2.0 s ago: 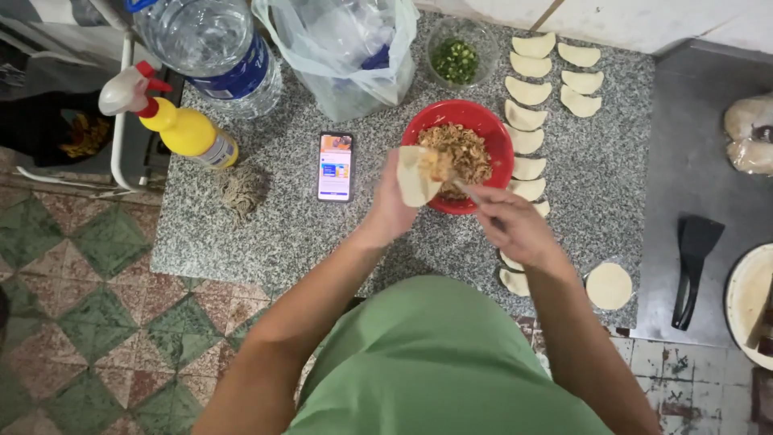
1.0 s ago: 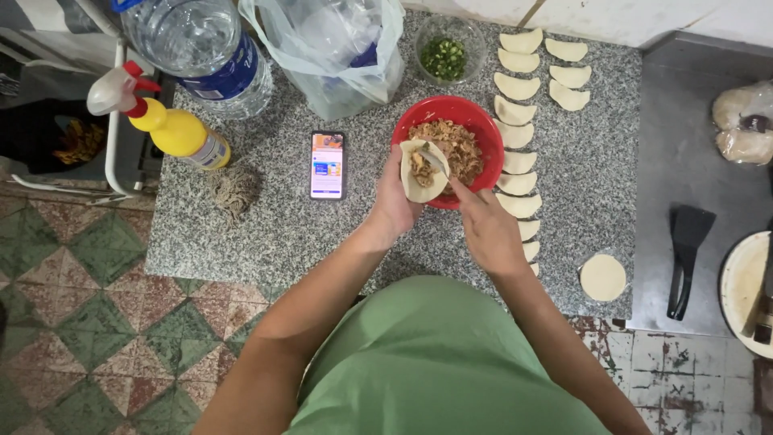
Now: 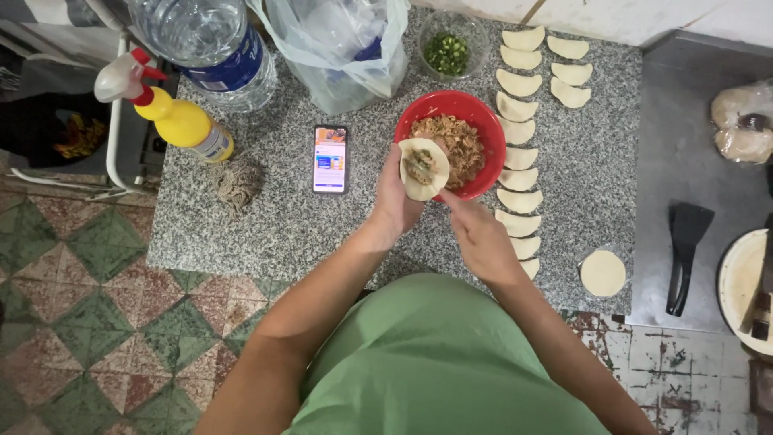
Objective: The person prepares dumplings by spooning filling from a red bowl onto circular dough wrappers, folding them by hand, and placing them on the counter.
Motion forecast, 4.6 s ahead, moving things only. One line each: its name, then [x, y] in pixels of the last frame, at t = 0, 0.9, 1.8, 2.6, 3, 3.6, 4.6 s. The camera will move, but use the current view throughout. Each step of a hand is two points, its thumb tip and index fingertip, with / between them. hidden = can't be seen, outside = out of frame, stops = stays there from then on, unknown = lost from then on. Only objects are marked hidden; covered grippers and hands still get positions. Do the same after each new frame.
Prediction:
metal spoon: [432, 181] [435, 179] [467, 164] [444, 183] [439, 182] [428, 187] [424, 184]
dough wrapper with filling (dumpling): [423, 168] [422, 173] [375, 177] [386, 198] [383, 196] [399, 186] [408, 175]
left hand: [395, 140]/[425, 135] [393, 149]/[424, 140] [345, 156]/[378, 144] [358, 178]/[387, 169] [356, 176]/[385, 168] [370, 167]/[401, 157] [377, 153]/[414, 142]
right hand: [453, 215]/[441, 190] [461, 219]/[448, 191] [487, 188]/[476, 173] [457, 196]/[448, 191] [464, 195]/[454, 186] [453, 202]/[440, 193] [460, 216]/[440, 195]

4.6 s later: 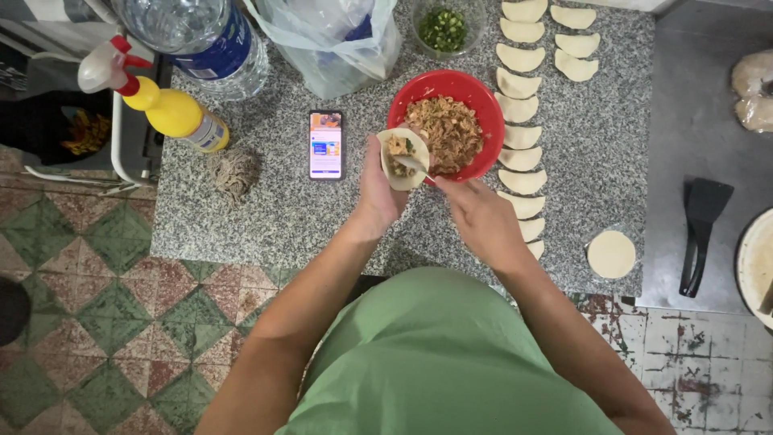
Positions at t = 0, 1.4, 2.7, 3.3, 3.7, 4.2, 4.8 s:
metal spoon: [417, 167] [413, 167] [423, 145] [419, 155] [413, 159] [439, 134] [428, 166]
dough wrapper with filling (dumpling): [402, 158] [400, 157] [402, 153] [401, 152] [401, 153] [390, 160] [373, 184]
left hand: [369, 137]/[408, 123] [371, 135]/[399, 123] [364, 133]/[399, 119] [361, 131]/[401, 116] [360, 129]/[403, 114] [353, 137]/[389, 124] [344, 163]/[374, 152]
right hand: [455, 199]/[434, 177] [436, 187]/[421, 174] [448, 184]/[437, 160] [446, 192]/[435, 166] [442, 189]/[427, 165] [459, 169]/[449, 152] [444, 179]/[435, 173]

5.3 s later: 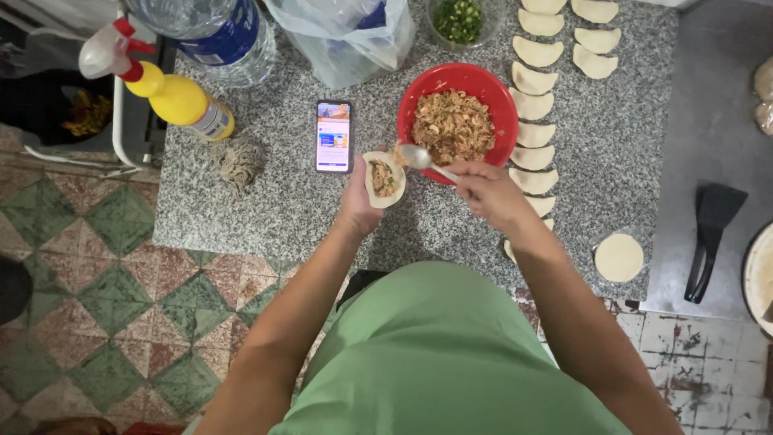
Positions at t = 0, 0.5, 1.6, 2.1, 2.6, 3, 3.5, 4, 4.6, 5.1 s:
metal spoon: [429, 163] [388, 175] [452, 162] [462, 159] stops
dough wrapper with filling (dumpling): [383, 179] [371, 166] [400, 174] [490, 202] [596, 236] [658, 257] [651, 279] [656, 287] [652, 307] [641, 303]
left hand: [355, 160]/[381, 149] [333, 145]/[370, 129] [352, 146]/[405, 132] [481, 191]/[474, 178] [595, 229]/[600, 214] [666, 273]/[667, 243] [658, 275]/[653, 276] [663, 284]/[654, 280] [666, 300]/[662, 293] [652, 294]/[648, 286]
right hand: [461, 183]/[448, 169] [428, 199]/[406, 179] [464, 170]/[463, 159] [518, 200]/[510, 203] [594, 239]/[594, 228] [636, 254]/[634, 246] [659, 278]/[651, 279] [671, 286]/[660, 267] [656, 298]/[648, 287] [653, 293]/[644, 296]

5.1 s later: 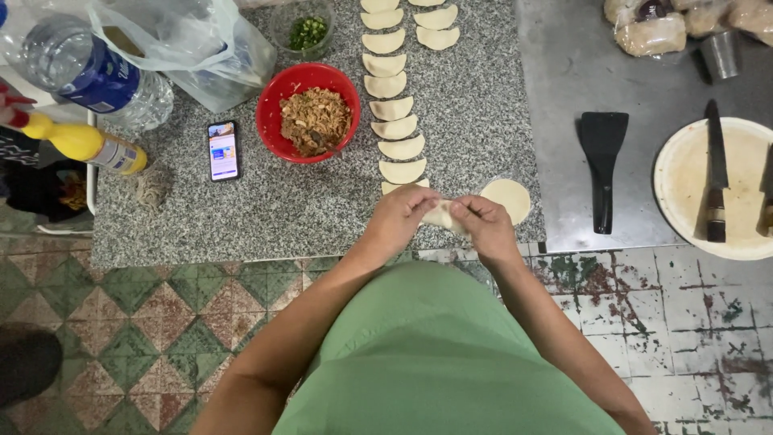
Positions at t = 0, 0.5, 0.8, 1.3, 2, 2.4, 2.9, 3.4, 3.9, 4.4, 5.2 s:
dough wrapper with filling (dumpling): [441, 215] [446, 219] [447, 221] [443, 226] [442, 216] [444, 191] [419, 186] [451, 93] [427, 60] [428, 61] [443, 62]
left hand: [435, 200]/[439, 197] [434, 213]/[435, 206] [435, 212]/[435, 198] [431, 206]/[436, 205] [438, 193]/[436, 174] [431, 205]/[433, 180] [399, 194]/[399, 176] [308, 225]/[312, 216] [262, 267]/[269, 262] [267, 261]/[274, 254] [320, 239]/[326, 232]
right hand: [452, 204]/[450, 211] [446, 205]/[444, 213] [449, 207]/[447, 215] [439, 212]/[439, 217] [444, 203]/[445, 208] [456, 181]/[449, 180] [408, 187]/[414, 171] [445, 82]/[459, 81] [428, 53]/[431, 28] [421, 69]/[426, 49] [501, 200]/[515, 189]

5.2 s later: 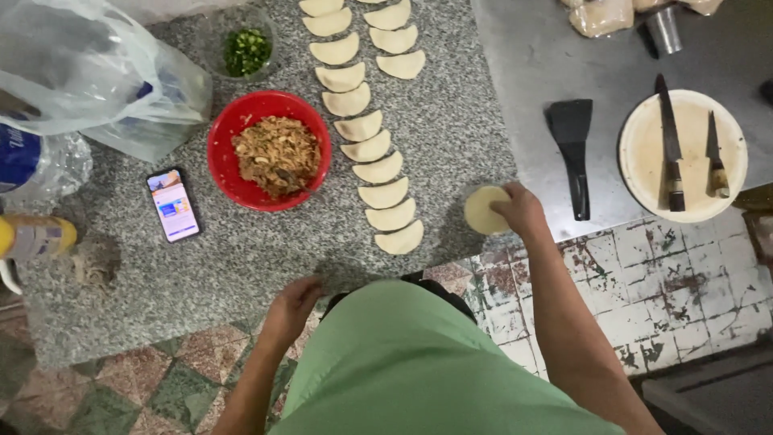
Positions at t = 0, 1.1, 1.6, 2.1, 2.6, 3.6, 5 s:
round dough wrapper: [487, 210] [487, 200] [475, 207] [476, 218] [470, 221] [463, 223] [463, 229]
left hand: [318, 290]/[321, 278] [512, 234]/[507, 229] [504, 235]/[501, 232] [502, 229]/[496, 229] [495, 228]/[491, 228] [497, 249]/[490, 243] [477, 235]/[468, 227]
right hand: [490, 206]/[501, 191] [501, 243]/[495, 202] [492, 247]/[483, 212] [502, 250]/[488, 229] [503, 242]/[484, 218] [494, 236]/[496, 239] [489, 237]/[484, 224]

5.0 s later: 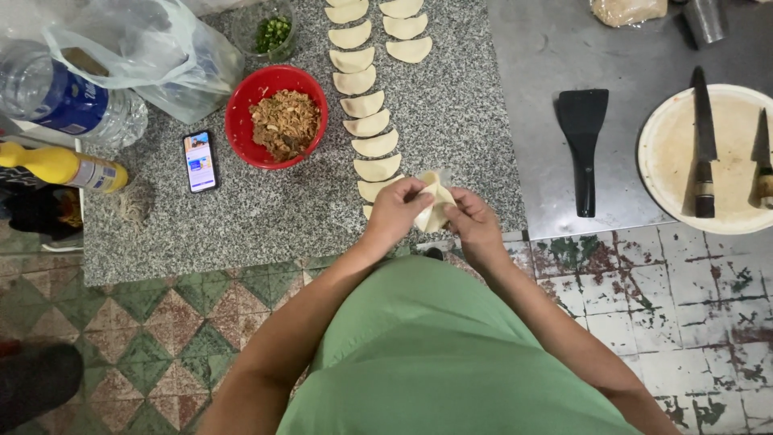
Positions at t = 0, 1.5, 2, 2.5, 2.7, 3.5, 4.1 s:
round dough wrapper: [436, 204] [461, 194] [479, 177] [484, 180] stops
round dough wrapper: [425, 193] [399, 189] [368, 193] [405, 205] [396, 198] [300, 169] [251, 139]
left hand: [431, 200]/[426, 193] [382, 175]/[381, 178] [358, 186]/[353, 181] [399, 198]/[400, 184] [377, 195]/[380, 178] [283, 163]/[284, 147] [254, 146]/[263, 142]
right hand: [445, 204]/[443, 192] [477, 183]/[482, 186] [482, 185]/[489, 165] [428, 201]/[415, 171] [403, 191]/[413, 184] [318, 161]/[324, 149] [262, 140]/[286, 137]

